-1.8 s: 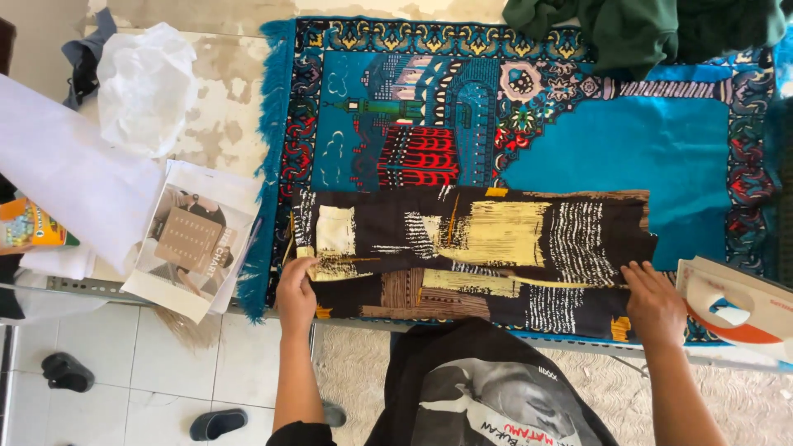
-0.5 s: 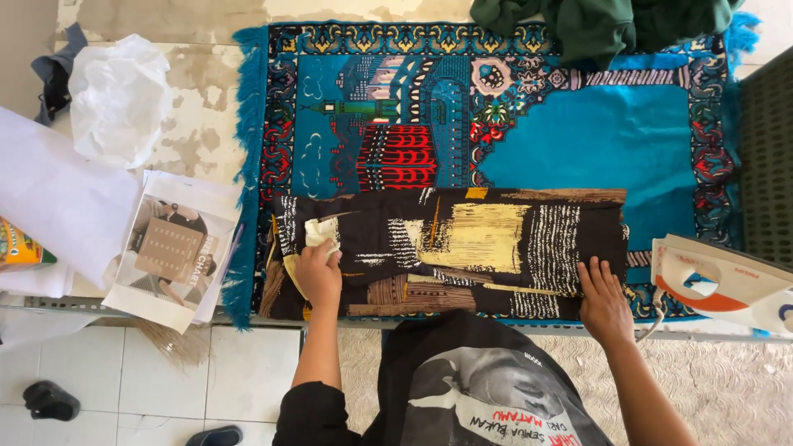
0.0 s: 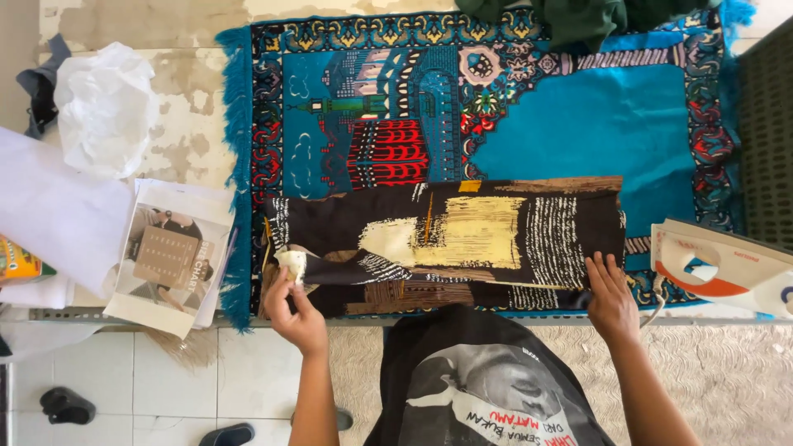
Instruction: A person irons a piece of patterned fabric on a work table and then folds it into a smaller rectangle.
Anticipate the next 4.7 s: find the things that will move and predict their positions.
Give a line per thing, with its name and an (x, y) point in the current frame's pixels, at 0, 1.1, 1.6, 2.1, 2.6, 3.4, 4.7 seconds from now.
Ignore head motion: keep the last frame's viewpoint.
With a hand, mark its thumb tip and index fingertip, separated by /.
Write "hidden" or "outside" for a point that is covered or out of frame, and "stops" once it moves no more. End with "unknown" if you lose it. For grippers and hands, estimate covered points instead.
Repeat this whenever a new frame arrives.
left hand: (298, 282)/(299, 282) (282, 203)/(284, 201) (280, 195)/(276, 193) (268, 196)/(265, 197) (264, 193)/(263, 197) (378, 238)/(365, 211) (606, 184)/(607, 186)
right hand: (599, 286)/(588, 258) (566, 185)/(566, 188) (572, 199)/(580, 184) (586, 179)/(605, 183) (619, 168)/(626, 162) (578, 228)/(598, 209) (612, 233)/(639, 228)

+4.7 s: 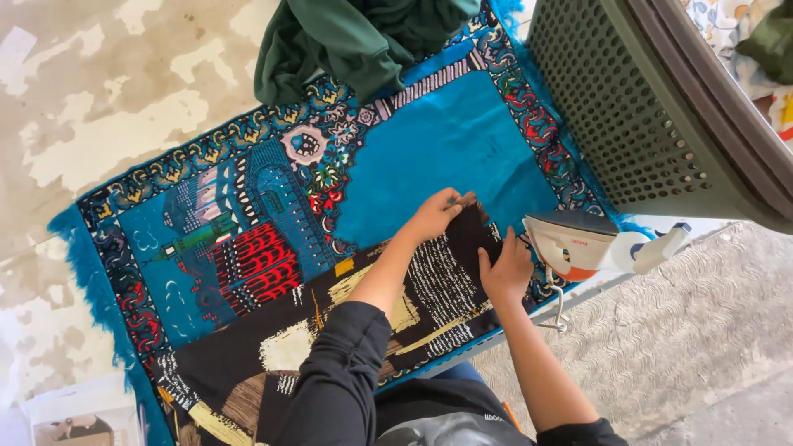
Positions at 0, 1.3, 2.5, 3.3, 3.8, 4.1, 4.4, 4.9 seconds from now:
left hand: (459, 209)/(461, 209) (470, 232)/(484, 225) (470, 205)/(469, 188) (446, 327)/(455, 302) (401, 312)/(399, 283) (358, 293)/(337, 266) (319, 285)/(308, 262) (253, 352)/(227, 339)
right hand: (485, 250)/(508, 234) (482, 254)/(488, 246) (496, 234)/(505, 223) (467, 315)/(465, 280) (471, 289)/(473, 267) (438, 221)/(446, 193) (439, 215)/(444, 185) (435, 259)/(439, 222)

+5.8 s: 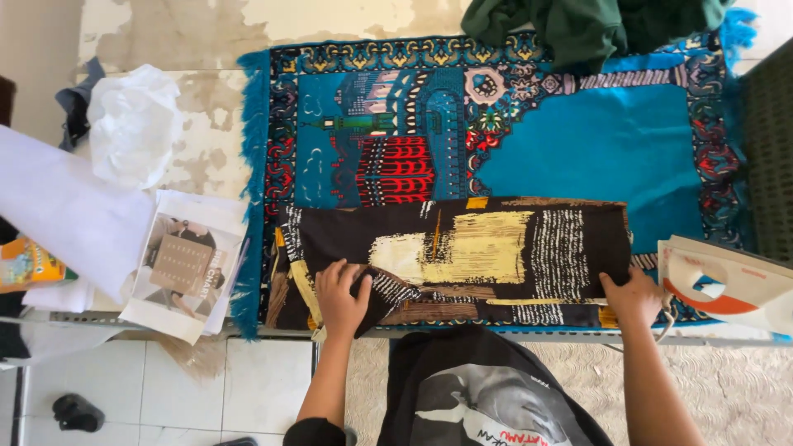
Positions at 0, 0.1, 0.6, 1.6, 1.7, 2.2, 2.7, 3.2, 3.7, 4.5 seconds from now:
black, yellow and brown patterned fabric: (452, 264) (454, 267) (450, 263) (453, 265) (455, 264) (445, 266) (441, 263) (436, 261) (446, 267) (455, 264)
left hand: (363, 276)/(357, 266) (341, 258)/(334, 246) (352, 239)/(337, 220) (340, 317)/(332, 305) (340, 316)/(334, 309) (339, 320)/(334, 298) (329, 235)/(321, 214) (353, 279)/(346, 248) (398, 293)/(389, 264) (563, 279)/(554, 263)
right hand: (601, 273)/(625, 275) (602, 269)/(620, 276) (608, 262)/(620, 262) (461, 277)/(463, 260) (414, 284)/(411, 263) (374, 304)/(372, 289) (381, 229)/(388, 199) (396, 269)/(398, 239) (595, 288)/(635, 285) (592, 280)/(599, 266)

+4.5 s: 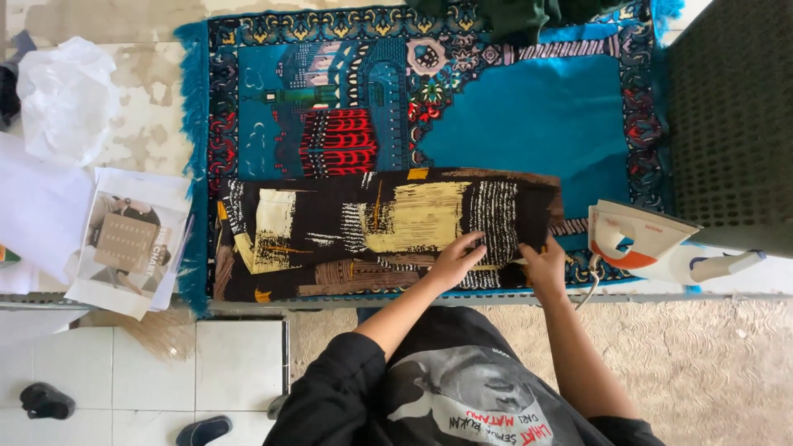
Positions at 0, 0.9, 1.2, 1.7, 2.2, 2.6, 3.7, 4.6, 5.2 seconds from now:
black, yellow and brown patterned fabric: (390, 235) (351, 234) (340, 239) (336, 236) (344, 237) stops
left hand: (485, 246)/(482, 231) (418, 255)/(415, 242) (408, 272)/(410, 253) (398, 248)/(384, 227) (416, 206)/(410, 196) (409, 186)/(422, 164) (396, 202)/(392, 196) (394, 200)/(388, 192) (382, 228)/(374, 210)
right hand: (518, 246)/(525, 233) (483, 232)/(493, 227) (436, 200)/(441, 189) (417, 251)/(425, 250) (418, 268)/(421, 262) (439, 271)/(441, 266) (408, 237)/(412, 236) (391, 266)/(391, 253) (422, 257)/(427, 251)

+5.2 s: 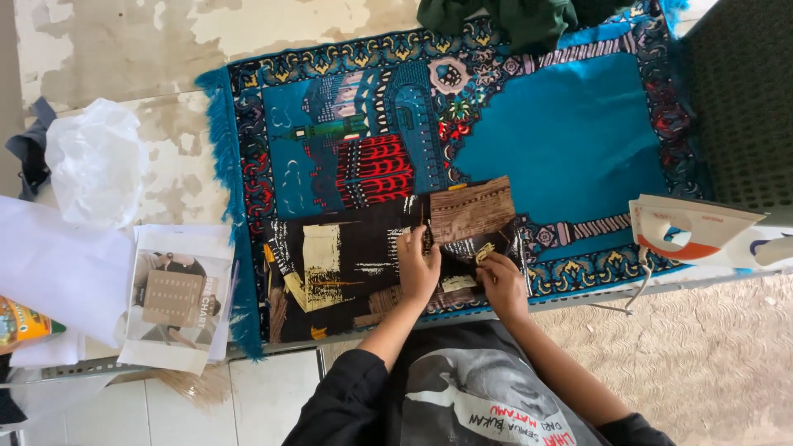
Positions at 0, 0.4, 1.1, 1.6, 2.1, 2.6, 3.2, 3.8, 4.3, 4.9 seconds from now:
left hand: (435, 247)/(425, 230) (451, 290)/(449, 279) (452, 293)/(446, 283) (455, 281)/(453, 277) (466, 306)/(463, 270) (467, 308)/(460, 297) (465, 254)/(453, 237) (446, 242)/(445, 236) (450, 202)/(442, 193) (448, 203)/(449, 185)
right hand: (476, 271)/(480, 263) (473, 270)/(479, 267) (479, 294)/(481, 285) (500, 263)/(499, 260) (490, 283)/(488, 280) (459, 281)/(455, 270) (502, 276)/(514, 249) (493, 281)/(502, 250) (498, 199)/(499, 176) (507, 189)/(513, 169)

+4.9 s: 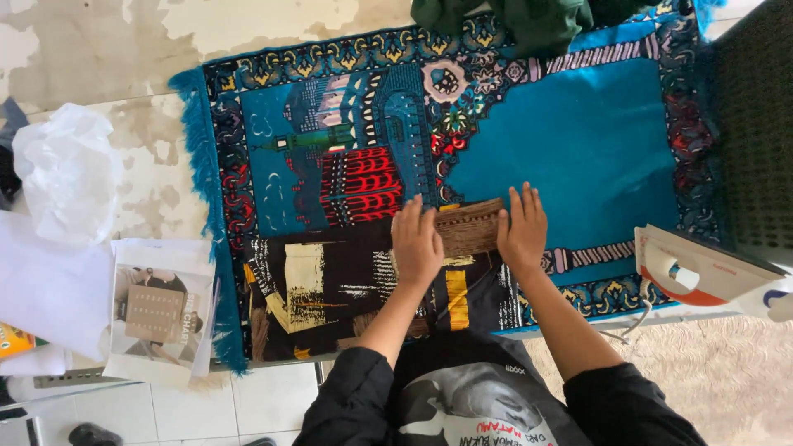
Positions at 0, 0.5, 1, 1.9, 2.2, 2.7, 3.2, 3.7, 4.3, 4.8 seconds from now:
white spray bottle: (778, 304) (778, 304) (778, 304) (778, 304) (778, 304) (778, 304) (778, 304) outside (550, 375) (539, 397)
left hand: (437, 229)/(437, 210) (452, 269)/(441, 239) (455, 340)/(455, 304) (447, 263)/(437, 261) (439, 264)/(430, 265) (452, 298)/(454, 275) (449, 301)/(443, 270) (446, 296)/(440, 267) (437, 295)/(435, 268) (433, 293)/(433, 266)
right hand: (501, 213)/(510, 191) (498, 257)/(511, 230) (488, 312)/(499, 279) (462, 343)/(445, 331) (464, 351)/(447, 335) (645, 343)/(670, 342) (751, 329)/outside (783, 288)/outside (533, 384)/(536, 365) (519, 407)/(520, 394)

